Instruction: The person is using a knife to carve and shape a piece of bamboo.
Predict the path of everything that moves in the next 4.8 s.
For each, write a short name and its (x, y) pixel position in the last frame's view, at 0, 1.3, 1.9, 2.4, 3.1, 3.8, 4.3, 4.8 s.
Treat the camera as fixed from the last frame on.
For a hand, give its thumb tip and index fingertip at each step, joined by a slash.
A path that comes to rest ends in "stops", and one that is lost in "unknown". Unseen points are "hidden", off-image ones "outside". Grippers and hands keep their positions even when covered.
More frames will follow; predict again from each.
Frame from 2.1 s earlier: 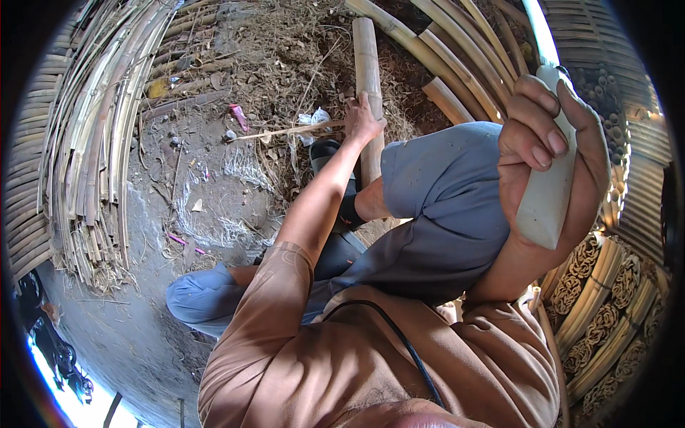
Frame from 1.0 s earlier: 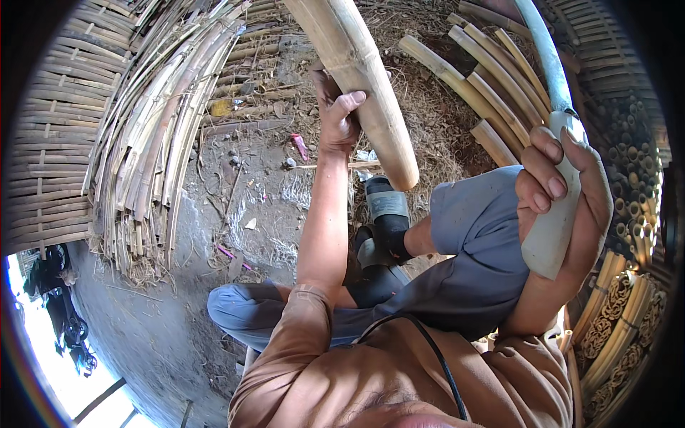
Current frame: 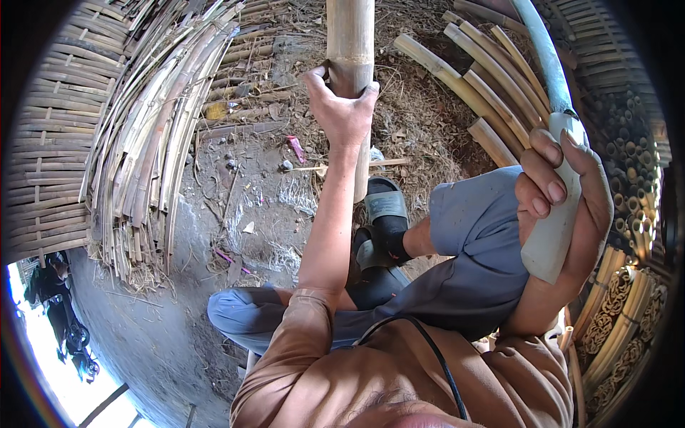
large knife with pale handle: (563, 118) (530, 116) (516, 119) (491, 35) (425, 37) (414, 91) (298, 184) (319, 204)
thick tan bamboo tube: (350, 66) (278, 129) hidden hidden hidden hidden hidden hidden
pale hollow bamboo tube: hidden hidden hidden (241, 414) (244, 405) outside (171, 262) (254, 227)
left hand: (378, 83)/(330, 69) (253, 116)/(270, 114) (373, 94)/(378, 74) (210, 304)/(203, 297) (270, 347)/(252, 338) (173, 414)/(170, 421) (143, 300)/(142, 282) (211, 222)/(212, 211)
right hand: (579, 134)/(558, 132) (514, 143)/(508, 123) (501, 147)/(492, 128) (498, 45)/(501, 42) (415, 20)/(418, 26) (407, 72)/(405, 77) (323, 235)/(316, 175) (336, 236)/(335, 205)

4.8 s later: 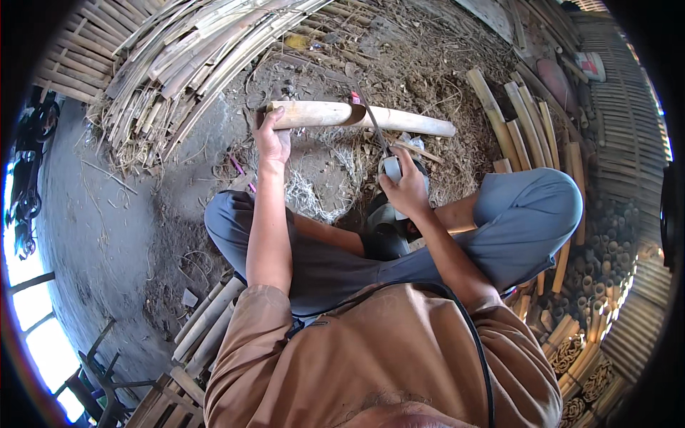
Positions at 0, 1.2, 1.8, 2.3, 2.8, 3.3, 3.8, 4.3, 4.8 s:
large knife with pale handle: (383, 144) (395, 133) (408, 145) (408, 146) (401, 142) (389, 141) (373, 138) stops
left hand: (272, 110)/(275, 104) (256, 116)/(266, 111) (263, 115)/(268, 110) (260, 118)/(269, 114) (262, 121)/(279, 110) (271, 117)/(292, 108) (281, 115)/(301, 113) (270, 118)/(284, 119) (264, 122)/(275, 117)
right hand: (384, 177)/(394, 152) (394, 167)/(404, 165) (393, 168)/(398, 171) (391, 170)/(395, 170) (384, 170)/(391, 169) (380, 172)/(385, 172) (376, 173)/(382, 171) (380, 172)/(386, 170) (372, 173)/(379, 170)

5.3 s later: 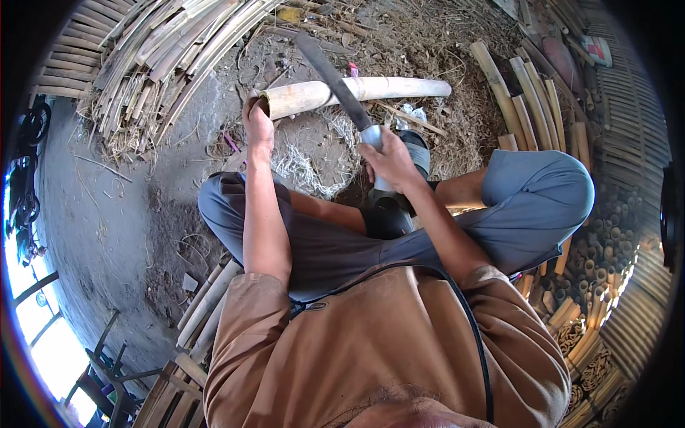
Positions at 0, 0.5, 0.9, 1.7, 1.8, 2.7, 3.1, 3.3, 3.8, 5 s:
large knife with pale handle: (353, 107) (352, 110) (352, 110) (418, 120) (376, 111) (374, 109) (408, 114) (382, 110) (401, 112) (352, 113)
pale hollow bamboo tube: (351, 90) (352, 93) (354, 92) (356, 86) (349, 87) (347, 87) (369, 82) (349, 90) stops
left hand: (262, 99)/(270, 96) (269, 100)/(272, 102) (273, 101)/(277, 97) (272, 93)/(279, 86) (268, 96)/(279, 87) (275, 95)/(289, 90) (291, 84)/(309, 81) (272, 99)/(287, 95) (273, 95)/(285, 93) (275, 92)/(279, 94)
right hand: (364, 148)/(369, 144) (369, 149)/(373, 145) (366, 152)/(370, 148) (397, 147)/(400, 147) (383, 153)/(386, 151) (381, 149)/(384, 147) (403, 147)/(406, 148) (382, 145)/(385, 145) (392, 143)/(396, 143) (369, 158)/(373, 153)

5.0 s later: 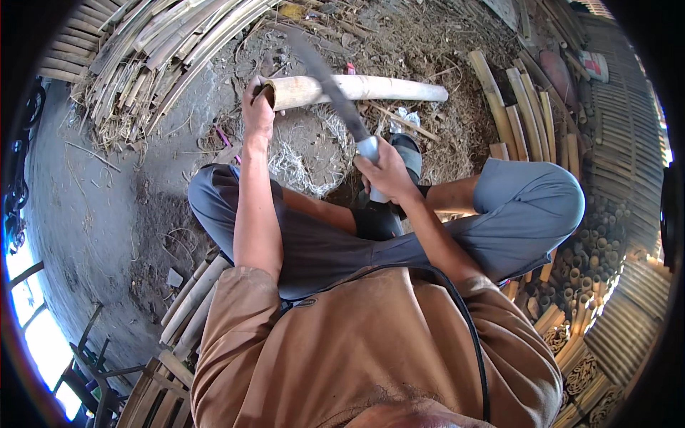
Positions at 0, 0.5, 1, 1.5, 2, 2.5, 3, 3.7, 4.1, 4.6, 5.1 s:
large knife with pale handle: (349, 112) (356, 110) (340, 119) (380, 113) (360, 114) (400, 116) (417, 121) (358, 120) (403, 120) (389, 118) (379, 119)
left hand: (273, 87)/(277, 89) (273, 89)/(276, 93) (273, 87)/(285, 88) (271, 99)/(283, 87) (283, 98)/(293, 91) (277, 90)/(282, 89) (288, 92)/(289, 93) (289, 90)/(286, 92) (291, 93)/(285, 96) (288, 94)/(283, 94) (280, 92)/(275, 92)
right hand: (364, 159)/(368, 154) (366, 155)/(371, 148) (357, 166)/(363, 158) (379, 152)/(385, 149) (365, 156)/(370, 151) (388, 149)/(391, 150) (393, 146)/(396, 146) (364, 164)/(368, 159) (388, 152)/(391, 151) (383, 160)/(386, 158) (376, 161)/(381, 159)

